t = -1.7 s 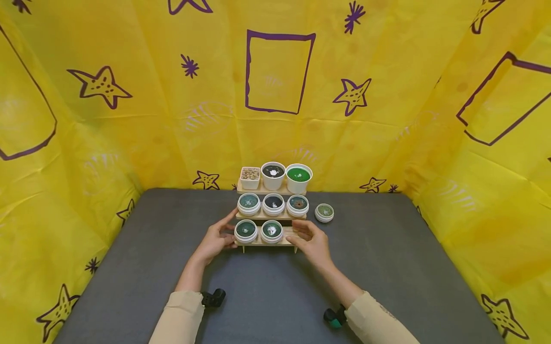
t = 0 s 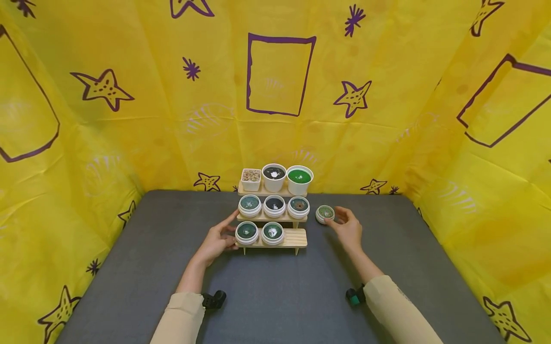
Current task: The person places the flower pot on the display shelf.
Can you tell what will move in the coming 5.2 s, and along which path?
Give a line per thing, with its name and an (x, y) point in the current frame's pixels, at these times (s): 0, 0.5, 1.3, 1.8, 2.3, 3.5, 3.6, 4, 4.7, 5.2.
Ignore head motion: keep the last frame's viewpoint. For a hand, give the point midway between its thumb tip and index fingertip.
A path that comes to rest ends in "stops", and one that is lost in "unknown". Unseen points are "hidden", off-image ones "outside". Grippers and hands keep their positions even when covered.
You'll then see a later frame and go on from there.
small round white pot with pale green top: (325, 214) (325, 214) (325, 214) (326, 214) (325, 214) (323, 220) (322, 221) (318, 223) (315, 230) (305, 233)
right hand: (329, 215) (330, 213) (327, 213) (326, 214) (326, 214) (323, 221) (323, 222) (318, 224) (315, 231) (305, 235)

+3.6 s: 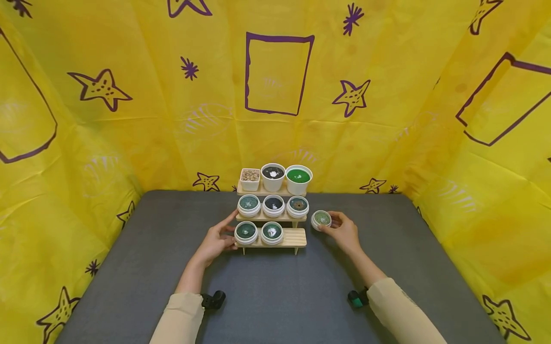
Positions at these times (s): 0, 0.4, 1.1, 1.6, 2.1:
small round white pot with pale green top: (321, 221) (318, 223) (314, 230) (304, 232) (298, 233)
right hand: (322, 222) (318, 224) (314, 231) (305, 235) (298, 235)

